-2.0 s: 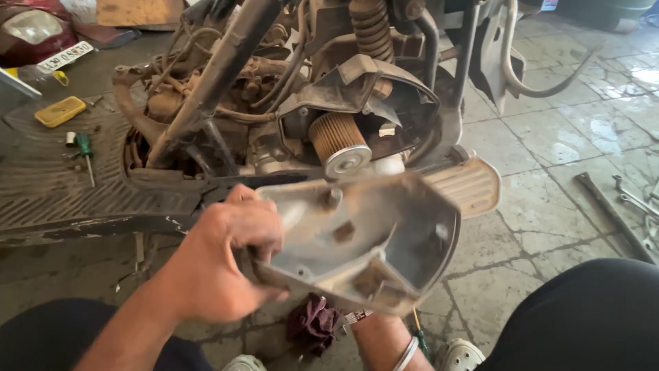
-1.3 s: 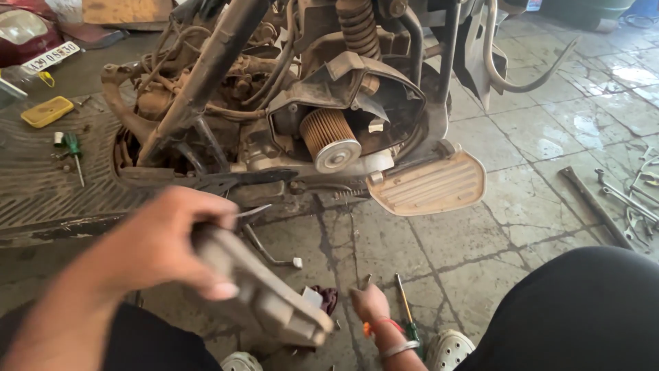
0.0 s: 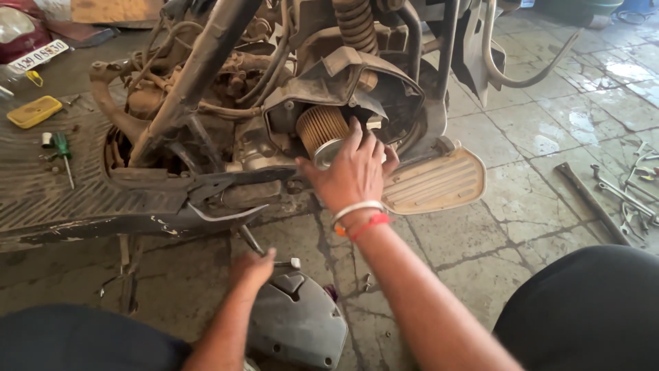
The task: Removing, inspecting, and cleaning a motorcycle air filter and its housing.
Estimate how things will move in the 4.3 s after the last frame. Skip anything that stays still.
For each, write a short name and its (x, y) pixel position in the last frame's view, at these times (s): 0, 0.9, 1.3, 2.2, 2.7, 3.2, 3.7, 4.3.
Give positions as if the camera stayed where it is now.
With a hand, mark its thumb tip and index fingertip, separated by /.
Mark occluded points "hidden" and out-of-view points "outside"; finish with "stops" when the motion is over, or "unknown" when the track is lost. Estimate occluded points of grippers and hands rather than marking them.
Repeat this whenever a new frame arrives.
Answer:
cylindrical pleated air filter: (325, 137) (359, 187) (359, 200) (361, 200) (361, 188) (349, 192) (346, 184) (359, 190)
left hand: (275, 250)/(264, 262) (351, 209)/(347, 172) (350, 241)/(342, 160) (373, 249)/(358, 154) (350, 233)/(340, 150) (339, 186)/(322, 195) (339, 197)/(322, 171) (353, 229)/(336, 159)
right hand: (302, 160)/(361, 113) (373, 225)/(388, 164) (359, 248)/(379, 173) (364, 254)/(364, 179) (362, 235)/(379, 156) (367, 207)/(360, 204) (366, 210)/(360, 198) (389, 174)/(368, 193)

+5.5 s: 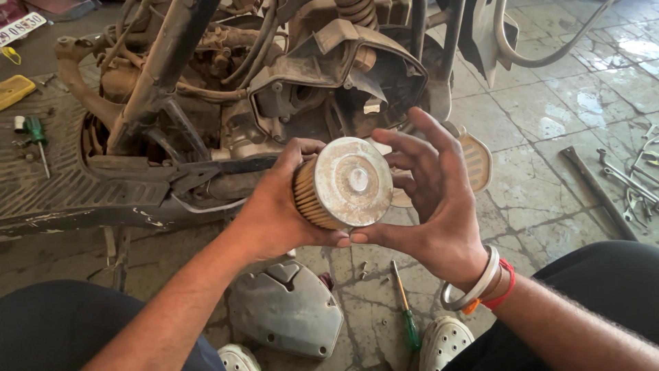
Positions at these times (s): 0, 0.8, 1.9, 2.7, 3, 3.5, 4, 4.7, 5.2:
cylindrical pleated air filter: (343, 184) (325, 185) (340, 178) (347, 179) (331, 189) (323, 198) (317, 202) (319, 212) (316, 190)
left hand: (350, 245)/(328, 154) (328, 224)/(342, 178) (301, 166)/(345, 181) (301, 151)/(360, 194) (304, 170)/(333, 183) (323, 204)/(332, 175) (294, 208)/(322, 178) (283, 209)/(355, 181) (325, 172)/(325, 171)
right hand: (360, 238)/(415, 111) (368, 218)/(416, 108) (353, 234)/(387, 133) (380, 189)/(391, 136) (345, 250)/(398, 135) (335, 254)/(386, 148) (334, 247)/(364, 145) (336, 257)/(358, 156) (329, 237)/(353, 147)

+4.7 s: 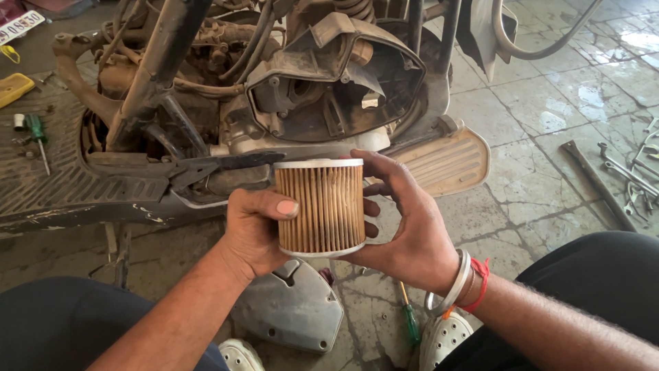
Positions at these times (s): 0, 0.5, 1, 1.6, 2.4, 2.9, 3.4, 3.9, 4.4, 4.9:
cylindrical pleated air filter: (320, 207) (317, 186) (299, 160) (289, 166) (304, 124) (323, 110) (328, 107) (330, 108) (330, 107) (347, 133)
left hand: (283, 204)/(356, 176) (325, 167)/(326, 167) (303, 137)/(309, 144) (294, 144)/(301, 151) (329, 160)/(303, 89) (324, 142)/(335, 85) (314, 125)/(336, 85) (316, 128)/(336, 85) (317, 129)/(337, 85) (372, 163)/(325, 101)
right hand: (337, 252)/(359, 151) (330, 233)/(353, 142) (379, 105)/(389, 83) (362, 99)/(359, 96) (372, 96)/(366, 89) (362, 93)/(362, 95) (366, 99)/(370, 93) (368, 101)/(370, 95) (371, 107)/(373, 93) (395, 104)/(395, 100)

